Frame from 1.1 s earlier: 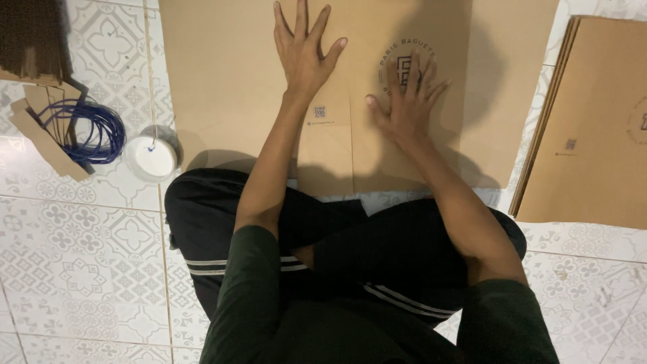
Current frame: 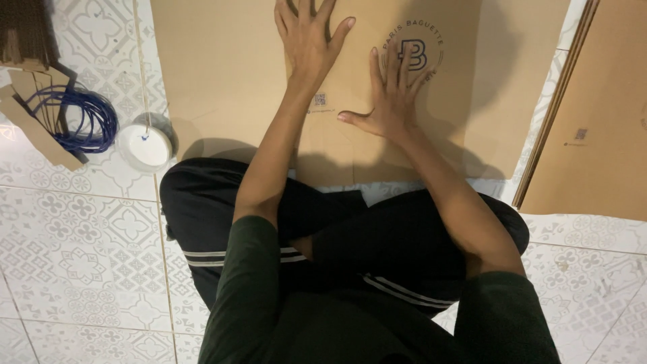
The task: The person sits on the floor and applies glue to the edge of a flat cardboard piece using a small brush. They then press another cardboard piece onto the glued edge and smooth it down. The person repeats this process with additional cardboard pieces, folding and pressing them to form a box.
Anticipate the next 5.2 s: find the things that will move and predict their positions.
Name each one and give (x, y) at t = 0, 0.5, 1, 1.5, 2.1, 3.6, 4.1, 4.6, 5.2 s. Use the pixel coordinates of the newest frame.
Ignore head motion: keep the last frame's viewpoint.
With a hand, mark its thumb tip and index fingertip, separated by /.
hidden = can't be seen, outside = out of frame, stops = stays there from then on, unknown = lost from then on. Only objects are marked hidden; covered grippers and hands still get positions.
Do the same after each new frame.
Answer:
brown paper bag sheet with printed logo: (386, 81) (387, 79) (388, 78) (387, 78) (385, 78) (408, 62) (398, 58) (398, 55) (420, 62)
left hand: (355, 16)/outside (355, 15)/outside (352, 15)/outside (355, 20)/outside (353, 22)/outside (374, 118)/(380, 74) (267, 116)/(260, 80) (210, 116)/(187, 98) (279, 104)/(283, 90)
right hand: (337, 115)/(373, 50) (337, 115)/(371, 50) (337, 117)/(368, 52) (336, 118)/(365, 54) (336, 119)/(366, 56) (400, 76)/(423, 42) (406, 75)/(425, 38) (393, 84)/(415, 49) (412, 85)/(454, 44)

